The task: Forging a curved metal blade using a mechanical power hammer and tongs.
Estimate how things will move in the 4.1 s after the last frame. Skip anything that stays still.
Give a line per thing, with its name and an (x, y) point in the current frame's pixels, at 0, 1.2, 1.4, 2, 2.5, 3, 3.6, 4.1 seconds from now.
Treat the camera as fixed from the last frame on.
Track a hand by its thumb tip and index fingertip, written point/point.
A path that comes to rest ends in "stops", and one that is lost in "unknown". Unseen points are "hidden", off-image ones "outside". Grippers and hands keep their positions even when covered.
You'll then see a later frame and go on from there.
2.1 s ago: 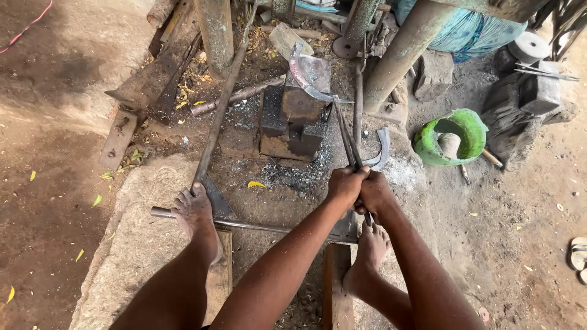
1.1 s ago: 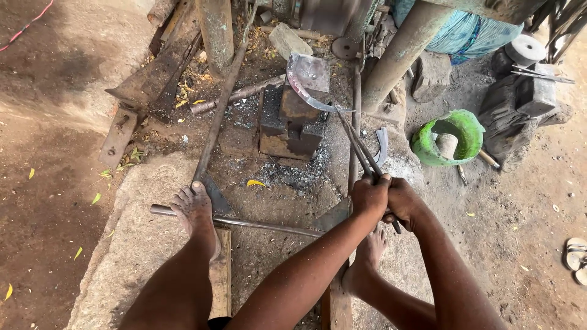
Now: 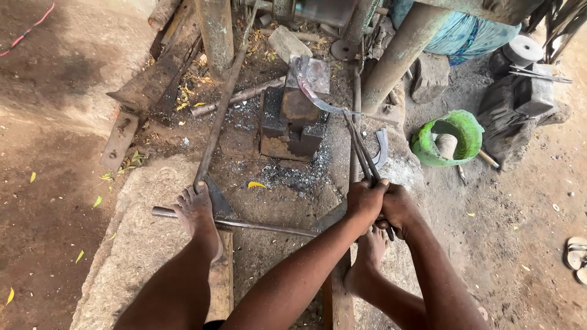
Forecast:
long metal tongs: (367, 167) (350, 154) (348, 152) (350, 148) (357, 154) (361, 159) (373, 170) (374, 177)
curved metal sickle blade: (312, 96) (306, 84) (304, 82) (311, 83) (303, 87) (305, 92) (306, 100) (318, 105)
left hand: (385, 180)/(386, 188) (362, 168)/(364, 176) (360, 164)/(362, 174) (360, 161)/(361, 169) (373, 166)/(375, 175) (379, 171)/(380, 177) (394, 182)/(393, 191) (393, 189)/(393, 198)
right hand: (369, 193)/(370, 200) (348, 178)/(347, 185) (347, 175)/(347, 182) (349, 171)/(346, 177) (360, 178)/(359, 187) (365, 183)/(365, 190) (381, 199)/(378, 203) (378, 203)/(378, 210)

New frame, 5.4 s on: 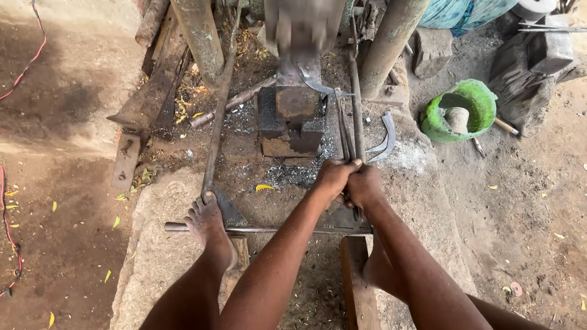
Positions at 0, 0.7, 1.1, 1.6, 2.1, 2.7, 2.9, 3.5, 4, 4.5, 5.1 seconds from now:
long metal tongs: (348, 147) (334, 137) (328, 128) (348, 142) (368, 152) (382, 169) (381, 176) (372, 168) (364, 158) (358, 151) (347, 137)
curved metal sickle blade: (310, 82) (319, 77) (313, 69) (306, 72) (311, 83) (313, 98) (310, 102) (305, 94) (306, 91) (301, 83) (306, 79)
left hand: (357, 163)/(358, 174) (339, 153)/(336, 167) (331, 142)/(327, 158) (360, 154)/(359, 167) (383, 165)/(385, 174) (404, 183)/(404, 191) (405, 193)/(404, 200) (392, 183)/(391, 189) (381, 172)/(383, 181) (373, 162)/(376, 173) (359, 146)/(360, 158)
right hand: (345, 175)/(342, 182) (328, 163)/(322, 166) (322, 151)/(317, 157) (347, 163)/(344, 172) (368, 177)/(370, 185) (388, 198)/(389, 206) (391, 211)/(391, 216) (378, 200)/(377, 204) (368, 188)/(370, 195) (360, 176)/(361, 185) (347, 160)/(346, 170)

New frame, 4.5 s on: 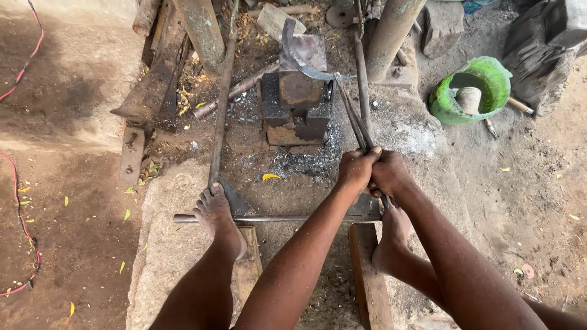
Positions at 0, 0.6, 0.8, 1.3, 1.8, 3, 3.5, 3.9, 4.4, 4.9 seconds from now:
long metal tongs: (361, 136) (349, 121) (352, 122) (367, 133) (375, 140) (386, 170) (379, 158) (369, 148) (356, 138) (346, 130)
curved metal sickle blade: (299, 65) (304, 60) (298, 55) (300, 68) (297, 71) (309, 93) (309, 82) (311, 78) (304, 62) (305, 55)
left hand: (378, 146)/(381, 158) (363, 131)/(364, 142) (366, 134)/(368, 146) (384, 144)/(388, 154) (398, 152)/(398, 159) (409, 183)/(409, 192) (397, 169)/(399, 179) (384, 160)/(385, 171) (367, 151)/(367, 162) (352, 142)/(352, 154)
right hand: (365, 162)/(366, 171) (350, 145)/(350, 156) (354, 146)/(353, 156) (373, 159)/(372, 164) (383, 167)/(384, 176) (397, 200)/(396, 209) (384, 187)/(384, 197) (373, 176)/(371, 184) (355, 164)/(351, 173) (343, 154)/(340, 160)

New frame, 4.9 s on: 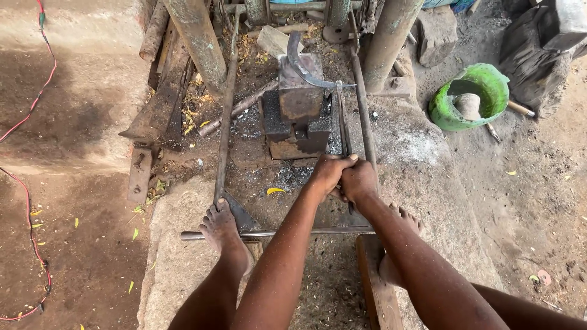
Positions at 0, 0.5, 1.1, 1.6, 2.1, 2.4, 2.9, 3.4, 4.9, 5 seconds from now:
long metal tongs: (346, 143) (339, 135) (349, 144) (372, 159) (390, 165) (398, 171) (391, 174) (371, 155) (347, 142) (349, 144)
curved metal sickle blade: (304, 74) (320, 78) (315, 77) (324, 94) (322, 97) (323, 104) (319, 104) (308, 87) (295, 81) (299, 83)
left hand: (353, 154)/(353, 165) (343, 148)/(342, 161) (356, 158)/(353, 171) (384, 172)/(384, 181) (409, 177)/(412, 186) (419, 185)/(421, 193) (410, 186)/(405, 192) (388, 169)/(387, 173) (359, 155)/(358, 156) (363, 156)/(362, 157)
right hand: (345, 166)/(342, 172) (334, 160)/(331, 165) (346, 169)/(343, 173) (371, 181)/(369, 186) (394, 192)/(396, 203) (406, 202)/(408, 210) (398, 203)/(399, 212) (375, 182)/(376, 191) (348, 166)/(348, 174) (352, 169)/(351, 177)

